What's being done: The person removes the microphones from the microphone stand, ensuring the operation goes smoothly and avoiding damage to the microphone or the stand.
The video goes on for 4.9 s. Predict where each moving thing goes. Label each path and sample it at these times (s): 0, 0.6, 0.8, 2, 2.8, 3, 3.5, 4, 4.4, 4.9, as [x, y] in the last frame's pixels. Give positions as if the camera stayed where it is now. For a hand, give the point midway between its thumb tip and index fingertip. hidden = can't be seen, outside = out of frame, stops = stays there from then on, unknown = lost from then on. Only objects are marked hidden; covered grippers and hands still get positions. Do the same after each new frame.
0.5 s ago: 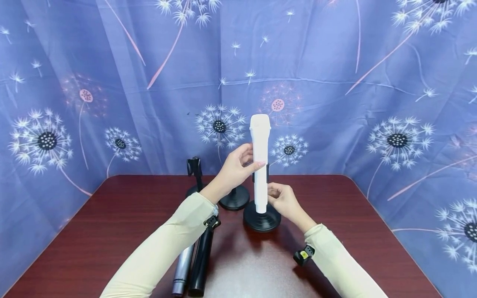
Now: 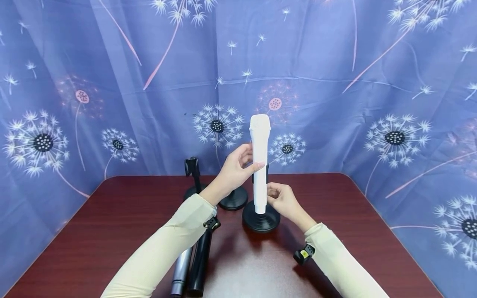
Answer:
white microphone: [260, 162] [257, 162] [256, 162] [254, 151] [244, 145] [245, 157] [237, 178] [236, 203] [234, 216] [229, 224]
black microphone stand: [263, 207] [261, 206] [260, 206] [260, 200] [261, 193] [263, 193] [263, 191] [265, 187] [265, 185] [266, 182]
left hand: [265, 155] [262, 155] [261, 155] [258, 146] [247, 138] [246, 145] [242, 168] [242, 192] [239, 205] [234, 212]
right hand: [264, 194] [261, 194] [261, 194] [260, 190] [262, 188] [263, 189] [265, 185] [265, 181] [266, 179] [266, 177]

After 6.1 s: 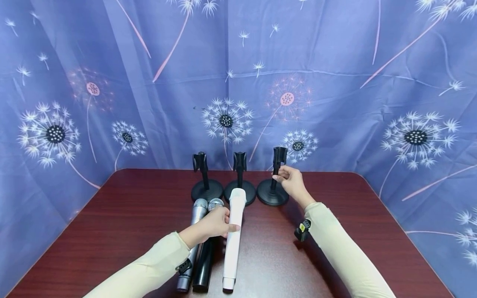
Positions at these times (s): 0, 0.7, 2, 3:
right hand: [275, 174] [276, 174] [276, 174] [283, 181]

